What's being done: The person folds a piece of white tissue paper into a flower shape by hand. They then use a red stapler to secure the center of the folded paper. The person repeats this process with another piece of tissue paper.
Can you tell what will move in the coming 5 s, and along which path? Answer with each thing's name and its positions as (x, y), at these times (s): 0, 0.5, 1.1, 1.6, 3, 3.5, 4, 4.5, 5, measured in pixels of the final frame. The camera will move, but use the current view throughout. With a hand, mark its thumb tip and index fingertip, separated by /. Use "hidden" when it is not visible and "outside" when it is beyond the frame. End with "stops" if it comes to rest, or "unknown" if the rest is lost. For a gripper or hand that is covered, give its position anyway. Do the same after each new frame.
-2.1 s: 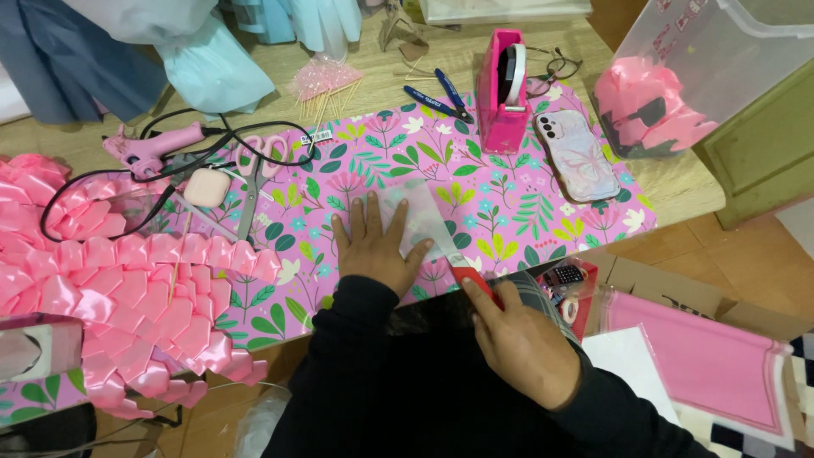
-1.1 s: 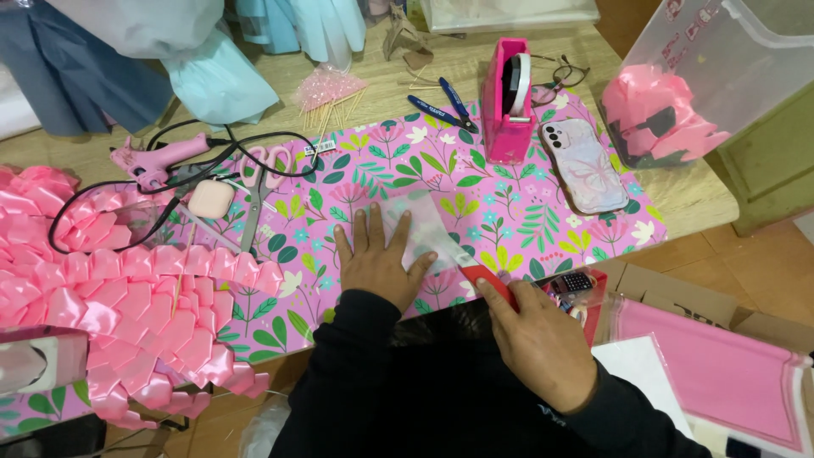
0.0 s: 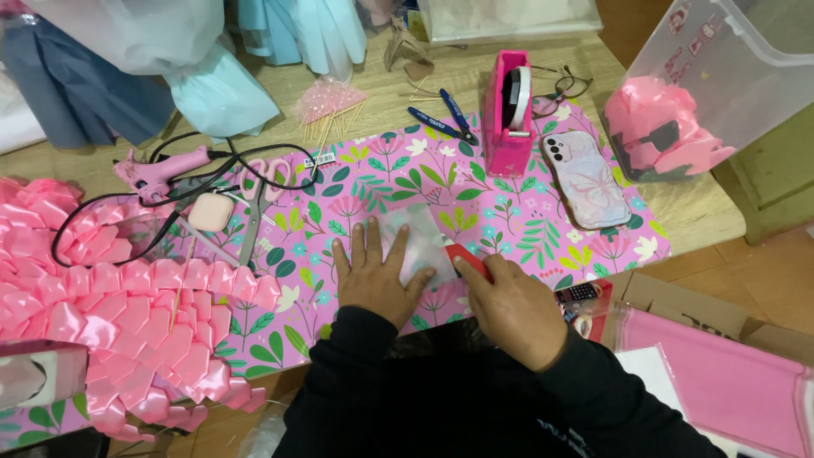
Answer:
red utility knife: (463, 260) (459, 239) (464, 214) (391, 230) (400, 243) stops
white tissue paper piece: (416, 243) (416, 243) (402, 242) (327, 259) (479, 427) outside (478, 413) (442, 347) (418, 319)
left hand: (434, 271)/(405, 227) (435, 272)/(406, 229) (406, 252)/(401, 228) (300, 296)/(315, 273) (446, 424)/(469, 370) outside (375, 402)/(465, 375) (432, 368)/(441, 340) (399, 342)/(385, 299)
right hand: (471, 289)/(460, 265) (471, 269)/(461, 247) (481, 248)/(471, 222) (399, 259)/(402, 222) (544, 430)/(523, 414) outside (514, 408)/(531, 340) (480, 361)/(500, 301) (511, 398)/(481, 283)

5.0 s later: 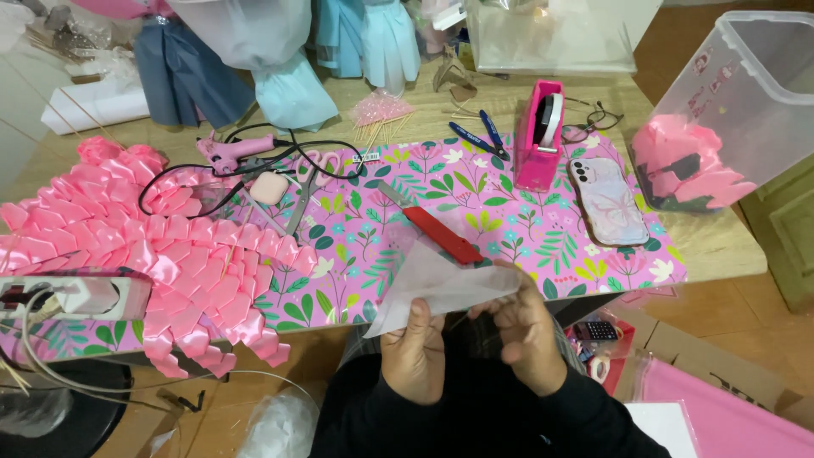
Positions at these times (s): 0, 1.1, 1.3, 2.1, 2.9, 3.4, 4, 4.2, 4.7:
white tissue paper piece: (439, 285) (444, 280) (448, 281) (461, 287) (456, 294) (440, 316) (454, 298) (456, 300) (462, 314)
left hand: (420, 302)/(411, 268) (428, 296)/(401, 271) (426, 294)/(410, 271) (442, 304)/(441, 290) (435, 303)/(438, 297) (434, 304)/(437, 305) (459, 321)/(424, 288) (462, 326)/(434, 299) (461, 327)/(442, 306)
right hand: (515, 359)/(499, 265) (489, 276)/(489, 275) (498, 277)/(503, 275) (476, 293)/(478, 275) (461, 317)/(482, 293) (444, 332)/(448, 316) (468, 321)/(496, 299) (470, 321)/(493, 303) (463, 319)/(466, 321)

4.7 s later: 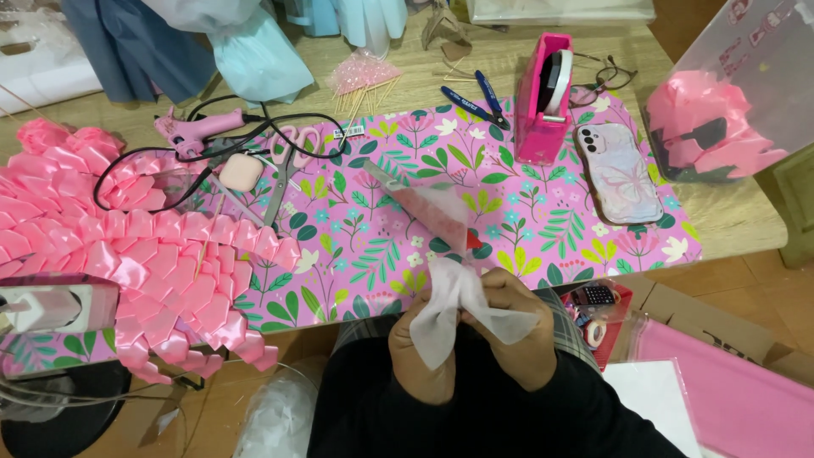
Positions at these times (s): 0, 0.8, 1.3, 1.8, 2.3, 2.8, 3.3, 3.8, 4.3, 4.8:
white tissue paper piece: (458, 303) (443, 287) (453, 288) (456, 283) (455, 291) (454, 294) (466, 305) (492, 347) (486, 337) (490, 325)
left hand: (456, 314)/(436, 293) (451, 308)/(429, 275) (456, 306)/(441, 287) (456, 306)/(452, 294) (465, 312)/(451, 322) (461, 312)/(457, 313) (458, 313)/(456, 303) (466, 335)/(471, 338) (467, 329)/(467, 324) (470, 328)/(460, 329)
right hand: (458, 310)/(462, 312) (470, 311)/(463, 301) (465, 307)/(464, 298) (472, 305)/(468, 301) (470, 305)/(473, 306) (468, 307)/(468, 302) (471, 314)/(469, 315) (475, 324)/(480, 313) (481, 336)/(484, 330) (480, 334)/(487, 326)

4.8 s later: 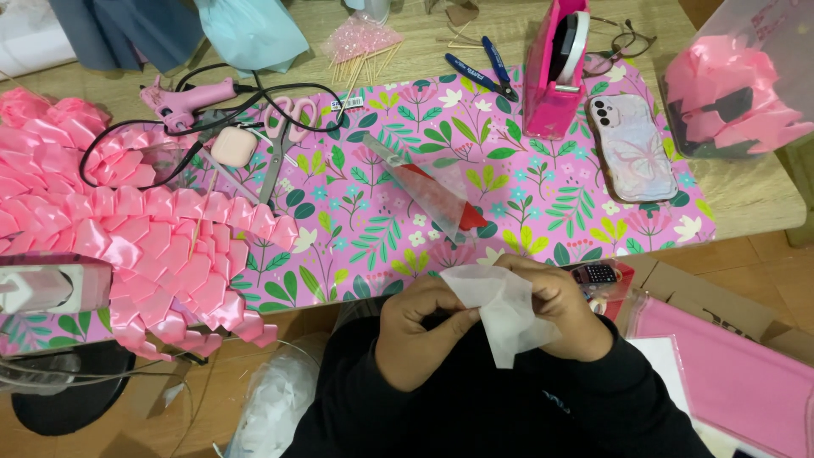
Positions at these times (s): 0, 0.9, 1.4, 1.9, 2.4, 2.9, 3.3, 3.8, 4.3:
white tissue paper piece: (499, 309) (500, 327) (442, 261) (452, 274) (454, 274) (466, 277) (463, 306) (441, 285) (454, 279)
left hand: (478, 311)/(467, 313) (480, 326)/(479, 336) (454, 287)/(445, 264) (475, 300)/(465, 279) (473, 302)/(462, 277) (480, 307)/(463, 284) (487, 319)/(477, 306) (466, 302)/(449, 276) (478, 302)/(466, 268)
right hand: (489, 319)/(496, 310) (488, 319)/(502, 285) (478, 302)/(513, 291) (483, 312)/(480, 277) (479, 305)/(482, 299) (485, 303)/(490, 298) (487, 316)/(485, 302) (471, 300)/(489, 289) (484, 294)/(486, 293)

